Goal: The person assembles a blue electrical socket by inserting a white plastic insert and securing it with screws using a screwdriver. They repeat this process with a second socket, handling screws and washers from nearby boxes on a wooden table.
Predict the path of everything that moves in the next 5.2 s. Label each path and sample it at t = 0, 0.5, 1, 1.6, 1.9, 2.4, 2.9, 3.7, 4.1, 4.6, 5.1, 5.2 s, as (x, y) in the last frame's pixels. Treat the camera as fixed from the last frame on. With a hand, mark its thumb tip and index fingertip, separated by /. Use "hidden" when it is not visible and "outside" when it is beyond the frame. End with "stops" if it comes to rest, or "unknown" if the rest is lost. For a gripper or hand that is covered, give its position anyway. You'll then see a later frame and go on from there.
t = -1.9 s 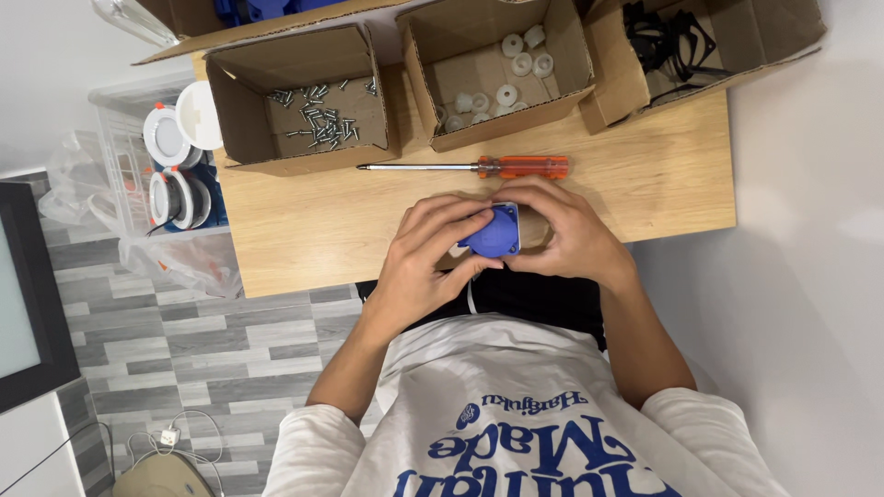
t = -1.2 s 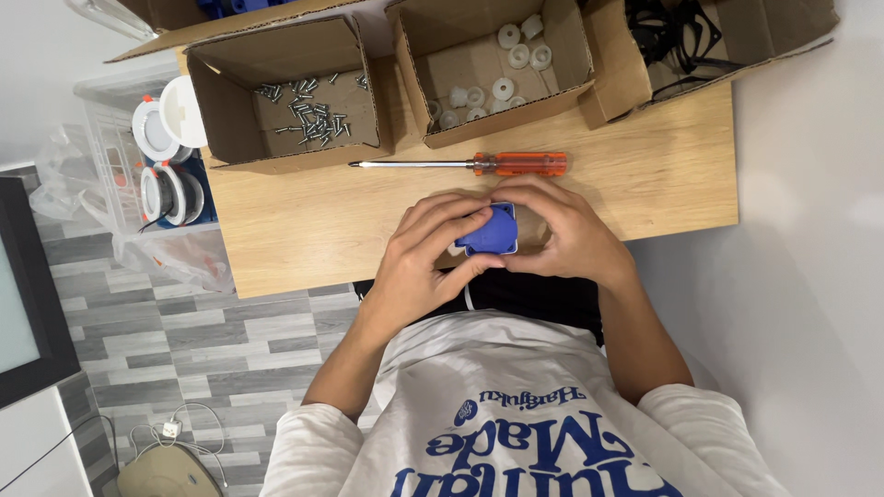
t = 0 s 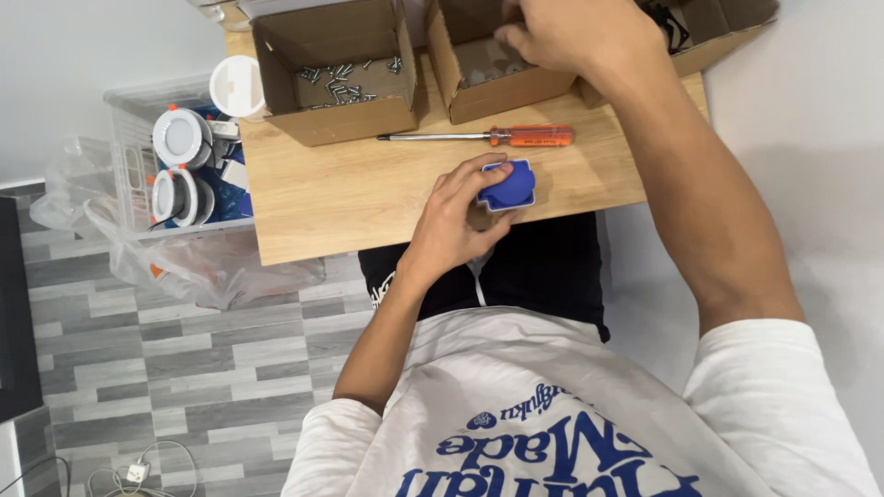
blue and white electrical socket: (506, 188) (452, 172) (444, 175) (444, 175) (457, 173) (466, 179) (467, 181) (487, 195) (499, 212) (464, 188) stops
white plastic insert: hidden hidden (520, 38) (541, 146) (520, 174) (503, 189) (500, 193) hidden hidden hidden hidden hidden
orange-handled screwdriver: (493, 137) (493, 137) (493, 137) (493, 137) (493, 137) (493, 137) (493, 137) (493, 137) (493, 137) (493, 137) (524, 134) (535, 126)
left hand: (520, 224)/(513, 181) (471, 204)/(447, 161) (463, 234)/(416, 186) (477, 216)/(430, 151) (487, 208)/(450, 147) (498, 210)/(453, 158) (498, 211)/(453, 164) (509, 233)/(481, 209) (505, 249)/(508, 247) (491, 219)/(452, 182) (498, 217)/(457, 177) (498, 215)/(458, 176)
right hand: (512, 43)/(518, 63) (538, 62)/(513, 62) (538, 58)/(514, 53) (530, 159)/(536, 142) (520, 190)/(522, 171) (507, 201)/(507, 185) (503, 204)/(501, 193) (527, 204)/(519, 205) (535, 186)/(531, 240) (534, 158)/(546, 121) (567, 142)/(577, 122) (594, 134)/(617, 107)

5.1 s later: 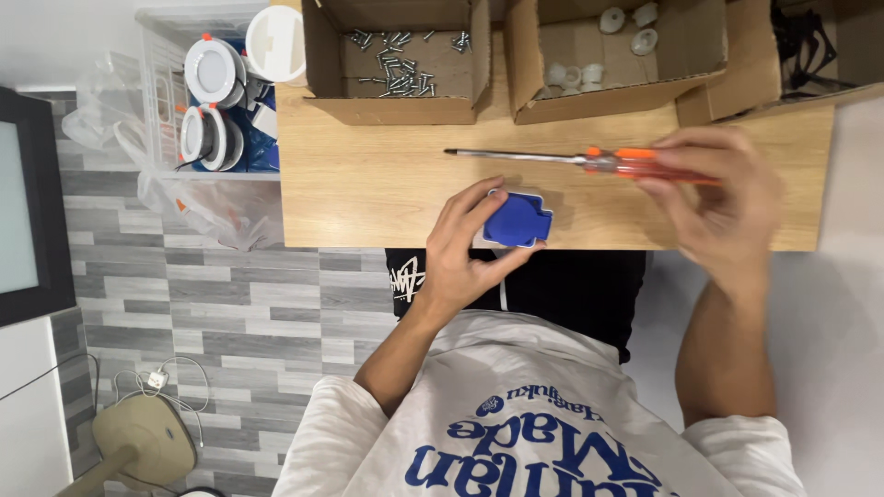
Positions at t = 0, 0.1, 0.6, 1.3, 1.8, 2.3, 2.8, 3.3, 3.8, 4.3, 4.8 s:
blue and white electrical socket: (517, 221) (517, 221) (518, 214) (520, 203) (518, 212) (518, 212) (518, 212) (518, 212) (518, 212) (518, 212) (527, 211)
orange-handled screwdriver: (594, 162) (612, 163) (524, 56) (549, 55) (735, 143) (725, 170) (717, 176) (691, 185) (664, 204) (671, 192) (742, 153)
small metal screw: hidden hidden hidden (401, 40) (482, 119) (488, 151) (486, 155) (481, 149) (476, 154) (473, 168) (539, 191)
left hand: (544, 250)/(507, 202) (544, 249)/(508, 202) (546, 242)/(507, 194) (552, 243)/(499, 178) (474, 185)/(419, 139) (506, 165)/(498, 146) (493, 167)/(492, 155) (486, 160)/(484, 147) (476, 159)/(479, 148) (473, 169)/(483, 165) (557, 236)/(548, 175)
right hand: (644, 181)/(663, 161) (684, 189)/(722, 162) (567, 80)/(593, 61) (615, 75)/(646, 56) (864, 170)/(837, 126) (850, 196)/(869, 170) (841, 202)/(862, 174) (799, 227)/(842, 210) (746, 235)/(775, 261) (741, 223)/(823, 166) (866, 150)/(781, 137)

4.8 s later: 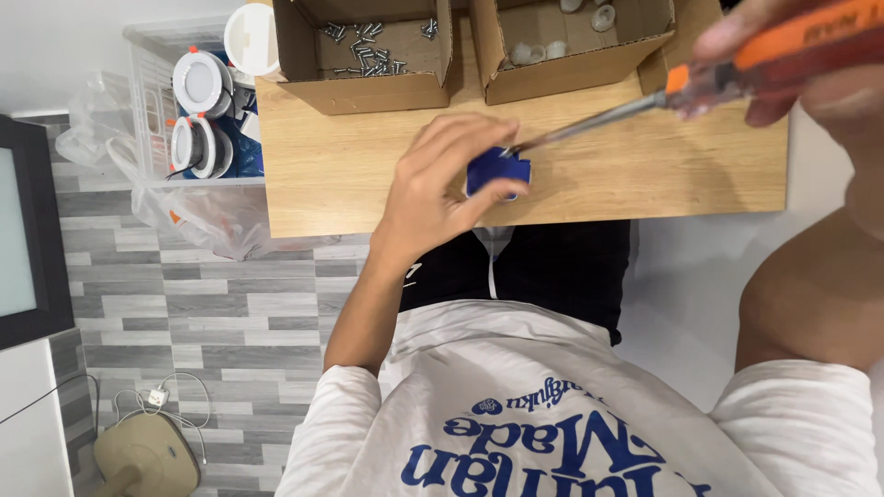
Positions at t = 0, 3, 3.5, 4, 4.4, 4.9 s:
orange-handled screwdriver: (687, 90) (604, 90) (585, 72) (571, 82) (587, 77) (593, 94)
small metal screw: (507, 152) (538, 165) (533, 161) (535, 160) (535, 159) hidden
left hand: (527, 195)/(514, 135) (551, 216)/(532, 158) stops
right hand: (797, 73)/(727, 78) (629, 113)/(589, 82) (503, 79)/(633, 73) (588, 99)/(572, 61) (543, 104)/(629, 64) (519, 105)/(552, 15)

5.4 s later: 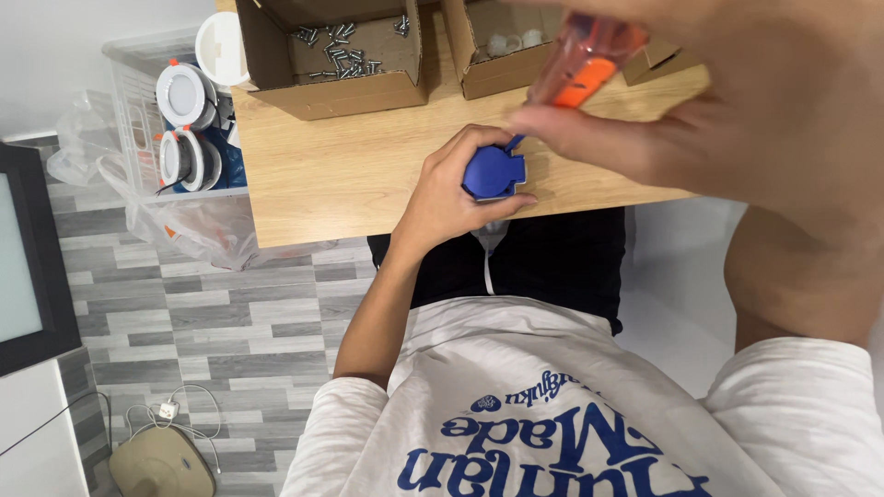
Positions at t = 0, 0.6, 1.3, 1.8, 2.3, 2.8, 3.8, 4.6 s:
orange-handled screwdriver: (569, 80) (564, 88) (539, 68) (550, 93) (553, 59) (580, 92) outside outside
left hand: (537, 209)/(513, 151) (539, 209)/(514, 153) (539, 209)/(511, 153) (538, 209)/(514, 152) (542, 204)/(513, 150) (544, 192)/(512, 147) (538, 193)/(505, 150) (484, 183)/(444, 133)
right hand: (516, 117)/(569, 58) (570, 113)/(550, 54) (489, 70)/(574, 58) (560, 126)/(508, 40) (495, 74)/(572, 60) (541, 102)/outside outside outside

